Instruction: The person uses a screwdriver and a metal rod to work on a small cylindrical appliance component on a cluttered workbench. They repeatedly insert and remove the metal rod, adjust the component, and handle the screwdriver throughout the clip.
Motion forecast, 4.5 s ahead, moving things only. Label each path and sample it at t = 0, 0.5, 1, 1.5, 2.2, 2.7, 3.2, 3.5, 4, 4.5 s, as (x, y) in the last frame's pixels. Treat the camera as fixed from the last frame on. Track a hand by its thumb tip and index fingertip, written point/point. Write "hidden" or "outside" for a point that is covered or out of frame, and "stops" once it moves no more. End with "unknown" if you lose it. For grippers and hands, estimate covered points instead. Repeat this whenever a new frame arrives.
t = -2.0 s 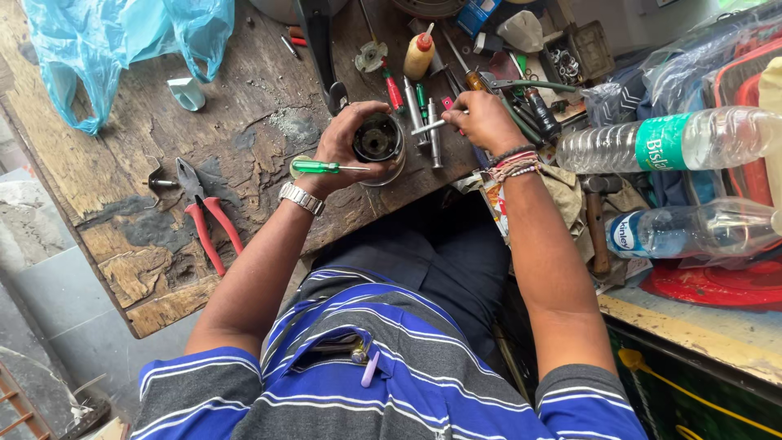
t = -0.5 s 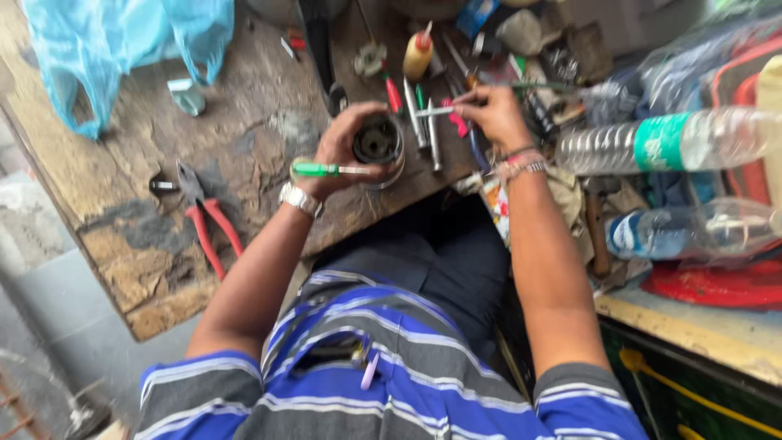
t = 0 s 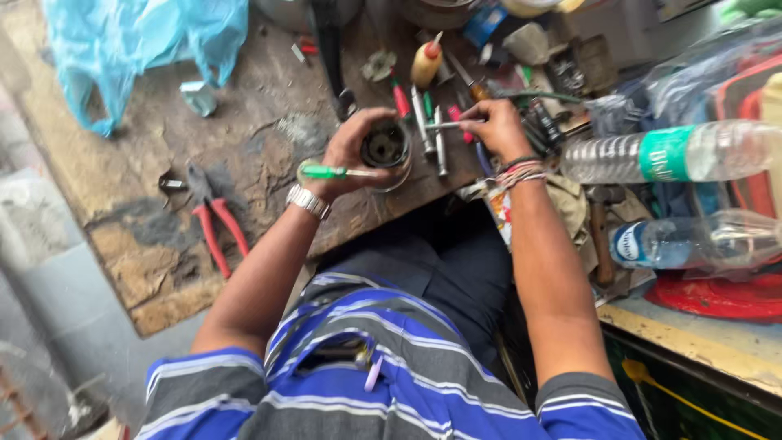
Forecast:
green-handled screwdriver: (331, 172) (332, 173) (332, 172) (332, 172) (329, 171) (331, 170) (334, 171) (333, 170) (334, 168) (336, 156)
thin hollow metal rod (tube spanner): (450, 125) (449, 122) (457, 115) (439, 127) (435, 114) (441, 112) (460, 117) (468, 122) (444, 115) (400, 116)
right hand: (461, 125)/(463, 119) (462, 126)/(462, 121) (466, 119)/(460, 115) (451, 121)/(450, 114) (455, 109)/(454, 108) (458, 109)/(457, 110) (481, 110)/(470, 117) (482, 110)/(472, 114) (465, 106)/(467, 99) (403, 115)/(409, 96)

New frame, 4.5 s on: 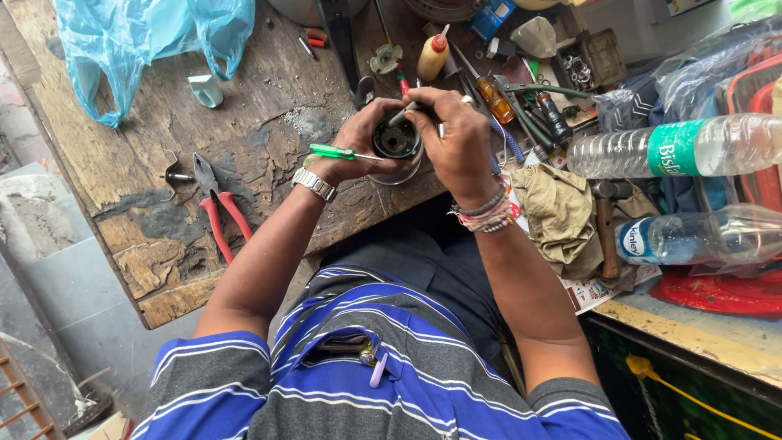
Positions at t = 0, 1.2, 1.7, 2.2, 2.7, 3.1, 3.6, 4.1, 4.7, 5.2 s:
green-handled screwdriver: (340, 153) (337, 154) (305, 115) stops
thin hollow metal rod (tube spanner): (403, 112) hidden (384, 110) (383, 119) (369, 110) (396, 101) (386, 107) (391, 100) (391, 104) (387, 108)
thick stepped steel rod: (443, 133) (443, 133) (443, 133) (443, 133) (440, 132) (444, 132) (464, 101) (403, 98) (406, 86) (408, 76)
left hand: (405, 165)/(403, 105) (405, 158)/(403, 106) (395, 120)/(406, 108) (401, 126)/(413, 100) (392, 129)/(376, 99) (399, 114)/(394, 99) (394, 117)/(391, 106) (398, 116)/(400, 99) (400, 117)/(396, 105) (397, 121)/(401, 108)
right hand: (407, 111)/(412, 92) (374, 112)/(394, 101) (393, 125)/(415, 77) (406, 177)/(442, 138) (428, 163)/(447, 134) (440, 152)/(458, 128) (471, 132)/(473, 111) (424, 134)/(430, 96) (432, 128)/(440, 89) (432, 135)/(442, 96)

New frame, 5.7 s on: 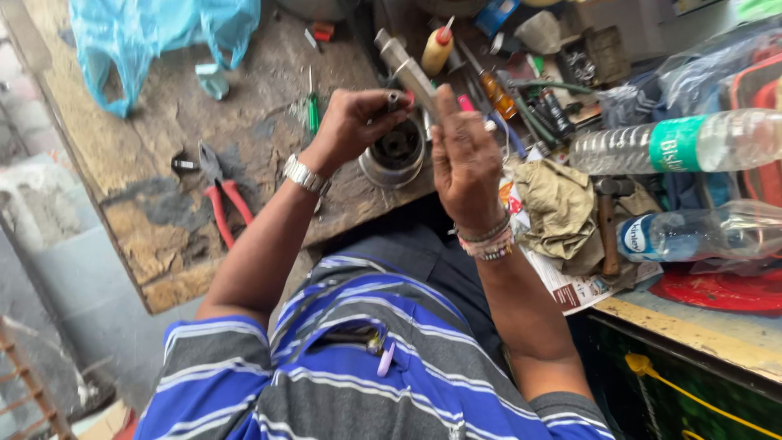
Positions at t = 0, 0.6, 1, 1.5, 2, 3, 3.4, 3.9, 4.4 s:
small steel mixer jar with black handle: (393, 150) (393, 150) (393, 150) (393, 150) (393, 150) (387, 133) stops
green-handled screwdriver: (313, 108) (313, 108) (315, 102) (316, 97) (415, 176) (446, 125) (445, 132) (426, 119) (425, 95)
thin hollow metal rod (tube spanner): (392, 103) (394, 102) (392, 108) (392, 108) (392, 108) (396, 94) (399, 110) (402, 110) (412, 99)
thick stepped steel rod: (409, 73) (404, 66) (464, 101) (465, 128) (461, 139) stops
left hand: (401, 115)/(401, 104) (402, 117)/(402, 105) (347, 100)/(340, 67) (323, 115)/(305, 100) (409, 199)/(399, 164) (408, 139)/(394, 93) (404, 151)/(397, 110) (405, 152)/(397, 112) (408, 143)/(404, 108)
right hand: (426, 128)/(433, 88) (423, 122)/(430, 80) (476, 146)/(484, 118) (462, 165)/(462, 146) (399, 182)/(399, 160) (430, 128)/(439, 108) (430, 138)/(440, 119) (419, 130)/(422, 107) (379, 97)/(407, 97)

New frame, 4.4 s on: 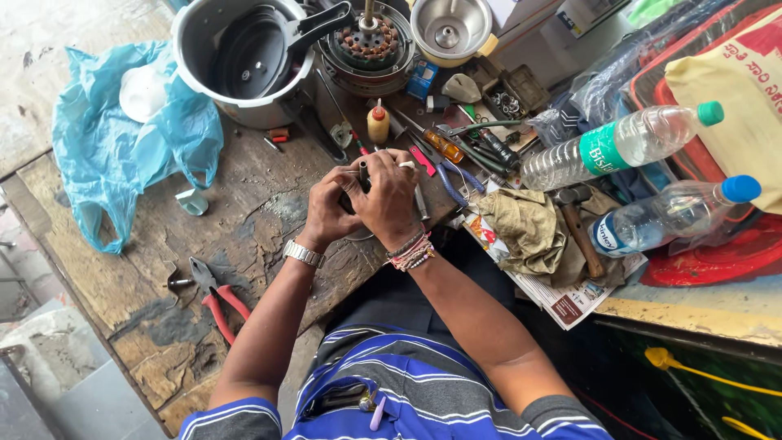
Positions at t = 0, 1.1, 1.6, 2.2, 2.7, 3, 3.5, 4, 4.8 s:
green-handled screwdriver: (363, 172) (332, 171) (341, 189) (341, 190) (390, 187) (369, 151) (379, 156) (389, 161) (347, 200)
left hand: (373, 207)/(361, 178) (371, 205)/(360, 171) (352, 188)/(354, 172) (361, 198)/(357, 171) (372, 203)/(362, 172) (372, 201)/(361, 167) (361, 190)/(355, 175) (379, 201)/(368, 168) (368, 196)/(361, 169)
right hand: (334, 177)/(359, 169) (357, 181)/(318, 160) (312, 232)/(311, 217) (326, 209)/(324, 186) (384, 195)/(390, 179) (374, 134)/(388, 120) (319, 197)/(323, 193) (406, 157)/(407, 147) (337, 210)/(339, 205)

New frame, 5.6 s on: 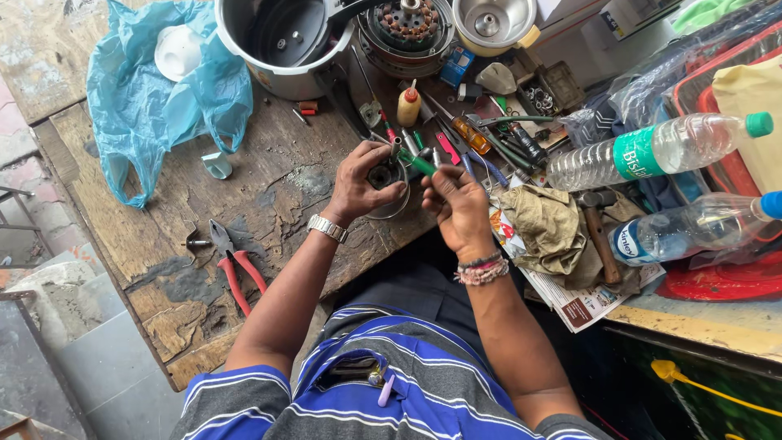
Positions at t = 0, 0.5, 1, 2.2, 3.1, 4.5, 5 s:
green-handled screwdriver: (419, 164) (386, 115) (387, 183) (412, 137) (422, 142) (406, 183) (404, 161)
thin hollow metal rod (tube spanner): (396, 150) (392, 157) hidden (393, 143) (399, 148) (405, 163) (393, 148)
right hand: (440, 174)/(438, 168) (376, 115)/(385, 96) (371, 198)/(376, 192) (427, 127)/(429, 122) (438, 141)/(443, 131) (390, 196)/(413, 151) (410, 171)/(403, 144)

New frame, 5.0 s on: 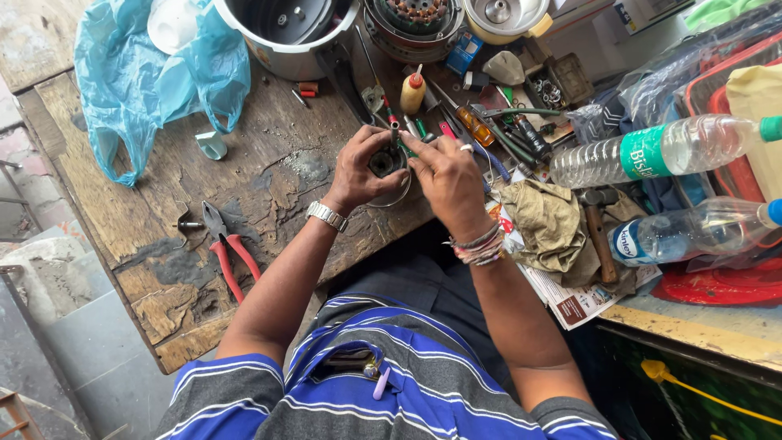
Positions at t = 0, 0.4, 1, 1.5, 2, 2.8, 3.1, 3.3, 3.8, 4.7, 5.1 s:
small steel mixer jar with black handle: (386, 167) (386, 168) (386, 169) (385, 167) (377, 173) (328, 183) (313, 185) (301, 186) stops
green-handled screwdriver: (406, 149) (412, 136) (413, 140) (439, 134) (462, 164) (455, 187) (432, 197) (425, 172) hidden hidden hidden
thin hollow metal rod (tube spanner): (395, 134) (399, 140) (399, 147) (434, 126) (467, 132) (442, 156) (426, 164) (412, 170) (416, 170) (407, 174) (416, 178)
left hand: (403, 173)/(397, 132) (404, 174)/(396, 139) (405, 176)/(396, 133) (408, 177)/(388, 117) (400, 185)/(370, 133) (349, 183)/(308, 147) (323, 184)/(306, 164) (384, 197)/(388, 172) (402, 178)/(404, 156) (370, 188)/(365, 166) (344, 197)/(332, 178)
right hand: (411, 160)/(405, 131) (422, 146)/(407, 126) (394, 152)/(408, 132) (435, 129)/(435, 120) (479, 131)/(475, 133) (464, 157)/(457, 159) (428, 166)/(427, 162) (414, 172)/(414, 164) (418, 190)/(422, 165) (416, 189)/(422, 182) (421, 198)/(426, 191)

